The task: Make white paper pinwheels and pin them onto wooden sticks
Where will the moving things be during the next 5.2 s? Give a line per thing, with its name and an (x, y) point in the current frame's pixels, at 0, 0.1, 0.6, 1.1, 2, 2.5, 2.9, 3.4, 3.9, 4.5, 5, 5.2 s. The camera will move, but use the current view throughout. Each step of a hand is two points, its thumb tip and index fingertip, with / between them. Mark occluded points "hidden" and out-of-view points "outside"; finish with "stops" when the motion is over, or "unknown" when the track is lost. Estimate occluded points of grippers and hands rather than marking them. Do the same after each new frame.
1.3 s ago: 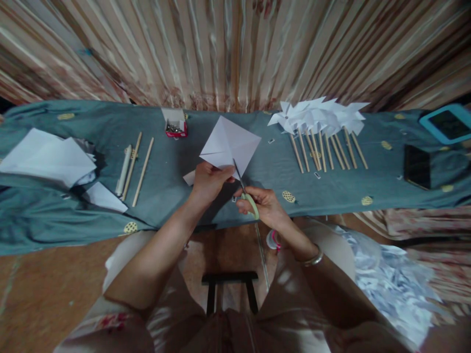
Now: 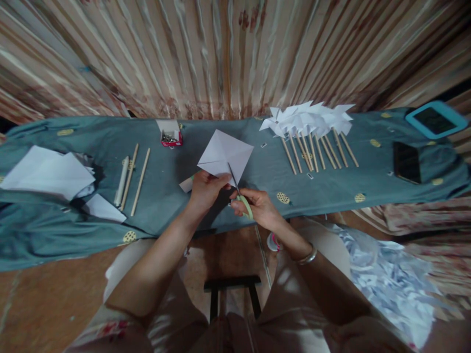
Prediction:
white paper square: (225, 156) (225, 156) (225, 156) (223, 155) (219, 149) (247, 178) (249, 177) (261, 169) (243, 176) (228, 172) (210, 157) (210, 156)
green-handled scissors: (239, 193) (239, 193) (238, 193) (237, 193) (260, 176) (273, 166) (274, 165) (289, 159) (272, 172) (261, 177) (232, 202) (229, 200)
left hand: (233, 176)/(228, 180) (233, 176)/(228, 180) (231, 175)/(228, 179) (231, 174)/(227, 174) (222, 166)/(220, 165) (234, 183)/(231, 189) (234, 187)/(228, 195) (233, 186)/(231, 189) (242, 190)/(243, 182) (220, 170)/(223, 165) (201, 155)/(204, 151) (201, 155)/(204, 150)
right hand: (228, 207)/(233, 203) (228, 207)/(233, 203) (227, 207)/(232, 204) (227, 208)/(230, 202) (252, 180)/(250, 183) (257, 170)/(261, 168) (259, 171)/(265, 167) (269, 167)/(277, 163) (256, 177)/(263, 173) (252, 178)/(252, 180) (228, 214)/(224, 212) (223, 212)/(221, 210)

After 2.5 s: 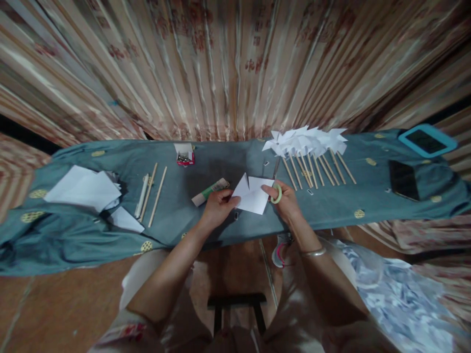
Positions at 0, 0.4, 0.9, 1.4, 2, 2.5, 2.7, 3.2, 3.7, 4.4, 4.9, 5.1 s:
white paper square: (252, 194) (254, 193) (265, 186) (248, 192) (235, 188) (220, 175) stops
green-handled scissors: (275, 183) (276, 183) (290, 177) (275, 189) (265, 194) (239, 216) (237, 214) (233, 213) stops
left hand: (241, 199)/(238, 204) (241, 202)/(235, 209) (240, 202)/(239, 204) (248, 205)/(249, 198) (229, 187)/(231, 182) (213, 174)/(215, 170) (213, 174)/(215, 169) (212, 175)/(216, 173) stops
right hand: (261, 187)/(264, 185) (263, 188)/(268, 184) (272, 185)/(280, 180) (260, 193)/(266, 190) (257, 195)/(257, 196) (236, 227)/(232, 224) (231, 225)/(229, 223) (227, 223)/(226, 221) stops

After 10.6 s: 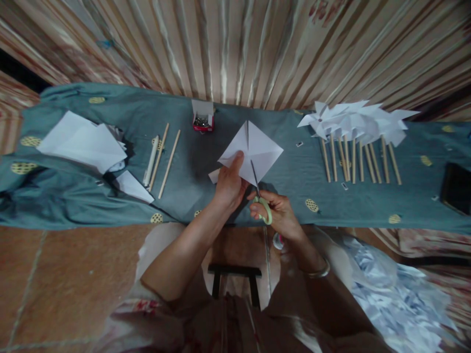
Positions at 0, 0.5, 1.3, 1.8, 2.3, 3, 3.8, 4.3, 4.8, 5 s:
white paper square: (251, 154) (249, 153) (250, 154) (268, 174) (276, 166) (269, 162) (248, 146) (246, 146) (251, 150) (252, 150)
green-handled scissors: (258, 195) (258, 196) (293, 183) (307, 178) (310, 177) (294, 179) (273, 199) stops
left hand: (240, 153)/(244, 153) (238, 151)/(243, 150) (244, 149)/(246, 147) (273, 167)/(265, 166) (270, 155)/(275, 159) unknown
right hand: (248, 206)/(250, 203) (248, 207)/(248, 203) (279, 191)/(278, 187) (287, 183)/(291, 178) (291, 180)/(294, 175) (275, 182)/(281, 179) (264, 210)/(260, 207) stops

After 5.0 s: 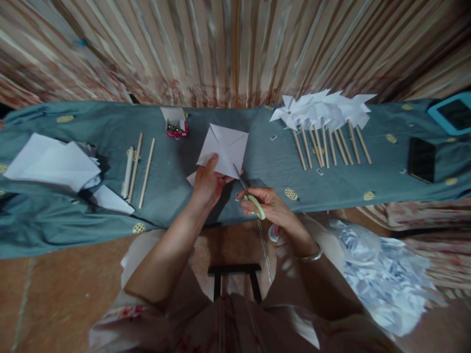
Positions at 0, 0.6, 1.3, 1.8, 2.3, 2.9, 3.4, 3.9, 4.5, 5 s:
green-handled scissors: (247, 193) (247, 193) (245, 193) (246, 191) (246, 191) (246, 190) (246, 189) (247, 189) (247, 191) (269, 177)
left hand: (218, 154)/(225, 148) (218, 154)/(226, 151) (216, 155)/(223, 148) (221, 155)/(227, 152) (221, 155)/(225, 155) (223, 158)/(229, 157) (225, 159)/(231, 162) (226, 158)/(232, 161) (220, 156)/(224, 158) (223, 159)/(224, 156)
right hand: (237, 206)/(239, 203) (237, 205)/(238, 204) (236, 208)/(238, 203) (236, 205)/(238, 202) (236, 206)/(239, 202) (236, 204)/(240, 201) (236, 204)/(241, 201) (236, 203)/(241, 201) (236, 207)/(240, 201) (261, 188)/(269, 176)

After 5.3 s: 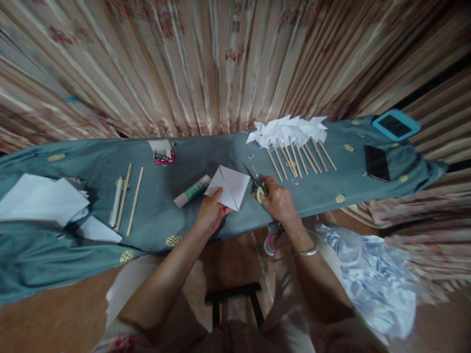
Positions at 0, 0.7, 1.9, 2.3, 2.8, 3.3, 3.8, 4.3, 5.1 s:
green-handled scissors: (258, 184) (256, 177) (256, 178) (254, 177) stops
green and white glue stick: (197, 187) (197, 187) (197, 187) (201, 188) (199, 188) (230, 189) (251, 185) (252, 185) (256, 181)
white glue stick cap: (180, 201) (180, 201) (180, 201) (182, 200) (184, 199) (213, 204) (214, 206) (206, 207) (196, 208)
left hand: (223, 189)/(226, 186) (229, 195)/(237, 193) (243, 203)/(244, 202) (206, 188)/(208, 180) (190, 200)/(188, 192) (224, 201)/(223, 200) (225, 204)/(226, 202) (212, 198)/(216, 186) (232, 213)/(234, 203)
right hand: (258, 192)/(263, 179) (258, 185)/(262, 177) (259, 186)/(261, 180) (257, 179)/(259, 173) (257, 180)/(257, 174) (230, 202)/(227, 196) (247, 187)/(242, 191) (248, 190)/(245, 189) (249, 184)/(251, 185)

